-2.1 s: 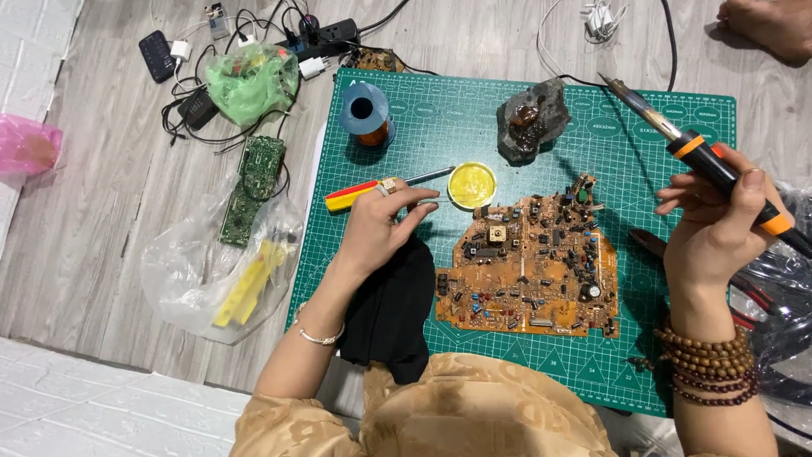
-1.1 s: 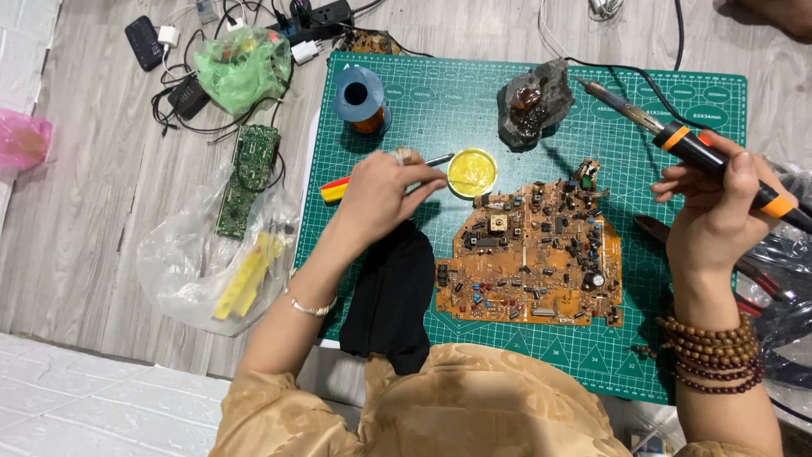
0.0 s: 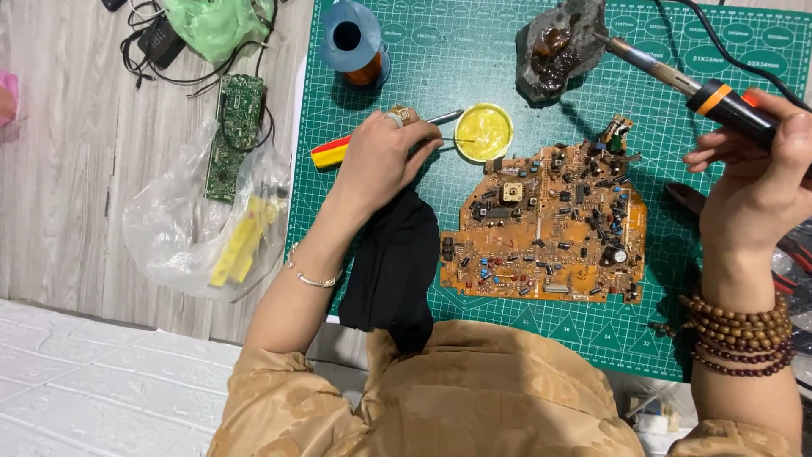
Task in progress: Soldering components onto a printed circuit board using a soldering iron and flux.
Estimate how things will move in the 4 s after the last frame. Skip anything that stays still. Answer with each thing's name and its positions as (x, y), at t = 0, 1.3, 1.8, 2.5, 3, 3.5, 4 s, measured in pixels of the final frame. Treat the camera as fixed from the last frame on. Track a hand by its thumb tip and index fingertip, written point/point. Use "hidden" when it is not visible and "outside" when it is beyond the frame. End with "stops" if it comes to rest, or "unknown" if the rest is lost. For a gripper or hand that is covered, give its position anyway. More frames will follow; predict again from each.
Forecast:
black and orange soldering iron: (714, 99) (704, 110) (700, 113) (695, 119) (696, 122) (691, 123) (685, 123)
right hand: (798, 125)/(753, 92) (790, 134)/(745, 102) (785, 134)/(741, 104) (783, 137)/(740, 107) (781, 140)/(740, 108) (778, 141)/(734, 111) (771, 140)/(729, 113)

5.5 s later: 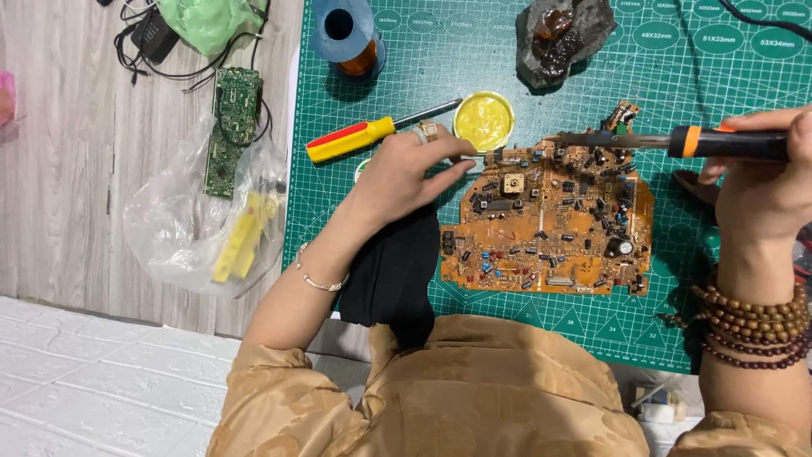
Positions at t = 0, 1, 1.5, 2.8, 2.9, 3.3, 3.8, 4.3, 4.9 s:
black and orange soldering iron: (691, 142) (659, 154) (663, 153) (660, 155) stops
metal tweezers: (477, 155) (493, 165) (494, 166) (495, 167) (496, 167) (497, 167) (497, 167) (498, 165) (496, 156)
left hand: (465, 166)/(468, 153) (475, 177)/(478, 160) (476, 177)/(481, 162) (479, 178)/(486, 164) (479, 178)/(487, 164) (482, 178)/(489, 164) (483, 179)/(489, 162) (485, 177)/(492, 161) (481, 166)/(487, 154)
right hand: (810, 121)/(744, 129) (770, 118)/(707, 142) (777, 119)/(713, 141) (773, 117)/(708, 141) (771, 117)/(705, 142) (778, 111)/(709, 137) (780, 108)/(712, 134) (766, 103)/(700, 133) (764, 103)/(705, 132)

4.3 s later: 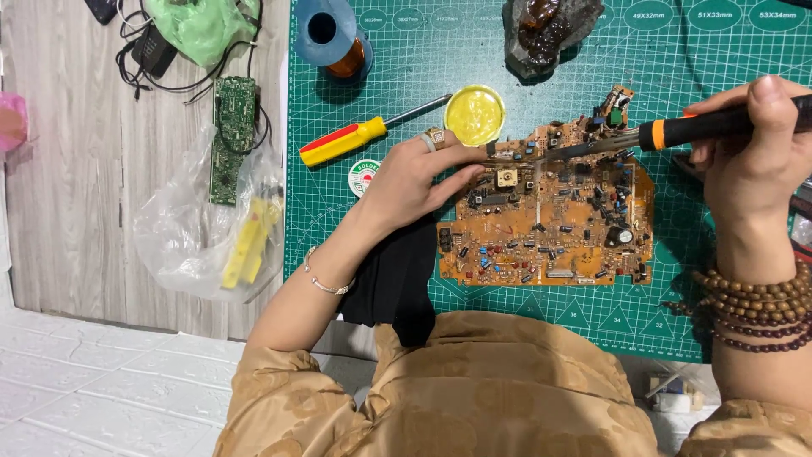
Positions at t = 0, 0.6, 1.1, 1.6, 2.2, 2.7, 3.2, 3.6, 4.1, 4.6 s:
right hand: (773, 81)/(705, 116) (772, 81)/(710, 115) (752, 84)/(699, 118) stops

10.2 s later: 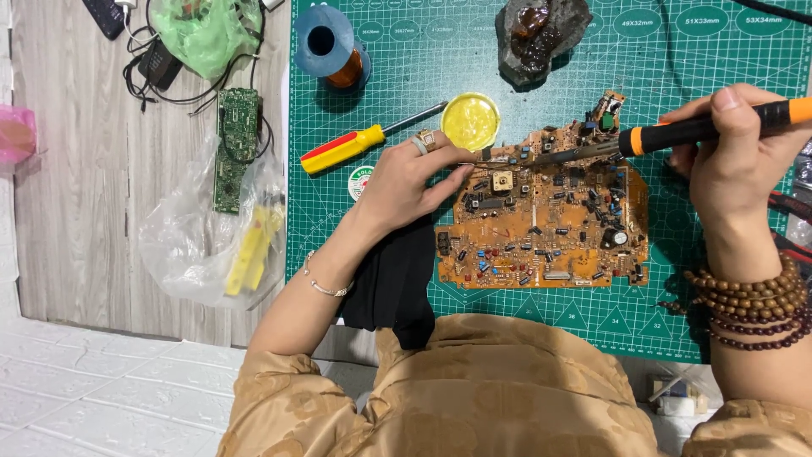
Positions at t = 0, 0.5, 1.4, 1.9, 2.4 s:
metal tweezers: (481, 164) (481, 163) (476, 151) (481, 155) (448, 117)
left hand: (467, 170)/(473, 158) (466, 169)/(470, 158) (462, 162)/(466, 150) (462, 164)/(464, 153) (432, 132)/(432, 120)

